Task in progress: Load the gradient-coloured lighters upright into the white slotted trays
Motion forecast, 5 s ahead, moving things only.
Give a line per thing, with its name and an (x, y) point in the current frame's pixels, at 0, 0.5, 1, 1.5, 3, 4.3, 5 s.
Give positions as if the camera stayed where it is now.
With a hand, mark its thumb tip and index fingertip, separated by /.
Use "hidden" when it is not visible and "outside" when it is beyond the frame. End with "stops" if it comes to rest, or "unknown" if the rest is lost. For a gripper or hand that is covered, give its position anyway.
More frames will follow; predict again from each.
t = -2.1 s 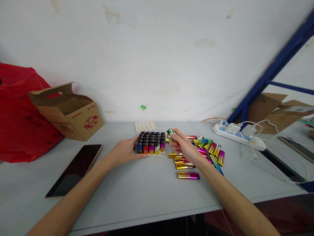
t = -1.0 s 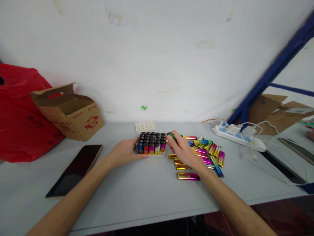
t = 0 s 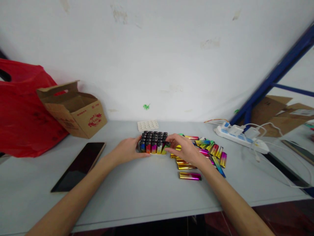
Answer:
white slotted tray full of lighters: (153, 146) (154, 146) (154, 147) (144, 135) (152, 130) stops
white slotted tray: (148, 125) (148, 125) (149, 126) (174, 123) (163, 153) stops
green-gold gradient lighter: (165, 147) (165, 148) (165, 150) (155, 134) (162, 130) stops
green-gold gradient lighter: hidden hidden hidden (178, 135) (176, 132) (172, 140) (156, 143)
left hand: (150, 154)/(146, 141) (150, 155)/(145, 140) (150, 155)/(146, 141) (143, 143)/(136, 137) (155, 164)/(153, 150) stops
right hand: (165, 149)/(165, 142) (164, 153)/(164, 142) (158, 131)/(156, 129) (185, 132)/(185, 134) (172, 124)/(175, 127) (171, 131)/(164, 142) (155, 144)/(155, 142)

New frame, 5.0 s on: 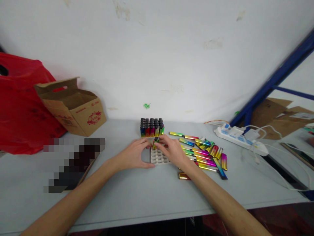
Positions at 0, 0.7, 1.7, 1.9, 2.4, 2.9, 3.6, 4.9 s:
green-gold gradient lighter: (176, 134) (176, 134) (179, 133) (175, 137) (173, 143) (171, 142) (161, 149) (154, 146)
right hand: (154, 144)/(155, 142) (176, 135)/(171, 132) (176, 130)/(175, 125) (171, 132)/(169, 132) (169, 132)/(173, 147) (170, 131)/(167, 146) (157, 145)/(160, 147) (175, 142)/(173, 140)

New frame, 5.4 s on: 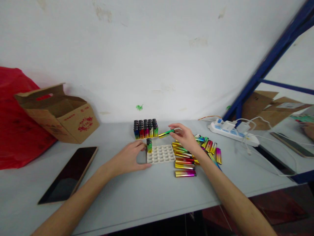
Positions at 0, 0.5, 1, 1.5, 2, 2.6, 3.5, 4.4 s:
green-gold gradient lighter: (166, 133) (169, 140) (164, 142) (165, 144) (156, 149) (151, 149) stops
blue-gold gradient lighter: (184, 141) (184, 141) (184, 141) (184, 141) (184, 141) (184, 141) (182, 138) (178, 132)
left hand: (151, 165)/(146, 154) (150, 165)/(147, 154) (151, 165)/(147, 154) (151, 165)/(146, 154) (151, 165)/(148, 153) (151, 166)/(146, 155) (155, 156)/(144, 154) (152, 166)/(147, 153)
right hand: (170, 134)/(169, 127) (166, 133)/(164, 129) (161, 133)/(157, 139) (161, 135)/(164, 148) (151, 148)/(152, 146) (151, 150)/(155, 149) (178, 136)/(176, 136) (176, 131)/(174, 131)

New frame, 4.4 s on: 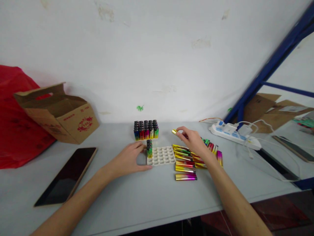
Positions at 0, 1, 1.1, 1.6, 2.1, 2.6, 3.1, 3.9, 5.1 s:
blue-gold gradient lighter: (179, 134) (177, 137) (177, 137) (164, 139) (154, 153) (148, 155) stops
red-gold gradient lighter: (187, 137) (187, 137) (187, 137) (187, 137) (187, 137) (187, 137) (182, 131) (172, 139) (157, 152)
right hand: (177, 133)/(175, 133) (173, 130)/(176, 144) (174, 131)/(176, 143) (163, 138)/(160, 145) (151, 155)/(153, 155) (161, 142)/(164, 148) (180, 134)/(177, 131) (169, 132)/(164, 132) (156, 150)/(157, 151)

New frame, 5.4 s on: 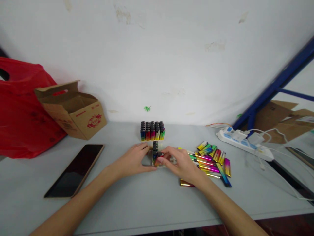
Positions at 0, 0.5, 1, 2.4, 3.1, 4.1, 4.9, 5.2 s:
red-gold gradient lighter: (160, 157) (156, 161) (152, 162) stops
silver-gold gradient lighter: (185, 150) (185, 150) (185, 150) (175, 149) (164, 148) (160, 148) stops
silver-gold gradient lighter: (202, 146) (202, 146) (202, 146) (202, 146) (202, 146) (201, 144) (175, 140) (176, 145)
right hand: (158, 159)/(160, 158) (155, 165)/(158, 161) (186, 151)/(186, 151) (172, 140)/(176, 153) (167, 144)/(166, 142) (196, 142)/(199, 137) (173, 142)/(175, 127) (172, 138)/(168, 135)

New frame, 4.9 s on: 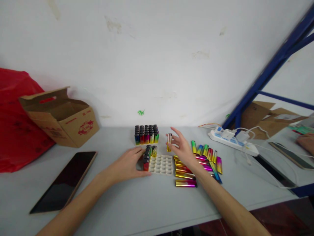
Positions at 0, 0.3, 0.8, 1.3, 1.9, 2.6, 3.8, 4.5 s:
silver-gold gradient lighter: (169, 142) (169, 148) (170, 150) (170, 148) (156, 155) (153, 154) stops
green-gold gradient lighter: (194, 147) (194, 147) (194, 147) (194, 147) (194, 147) (194, 147) (172, 147) (168, 149)
right hand: (167, 144)/(169, 130) (165, 141)/(162, 138) (167, 141)/(171, 155) (168, 138)/(166, 153) (157, 153)/(159, 155) (166, 144)/(171, 148) (170, 135)/(172, 151) (166, 140)/(162, 149)

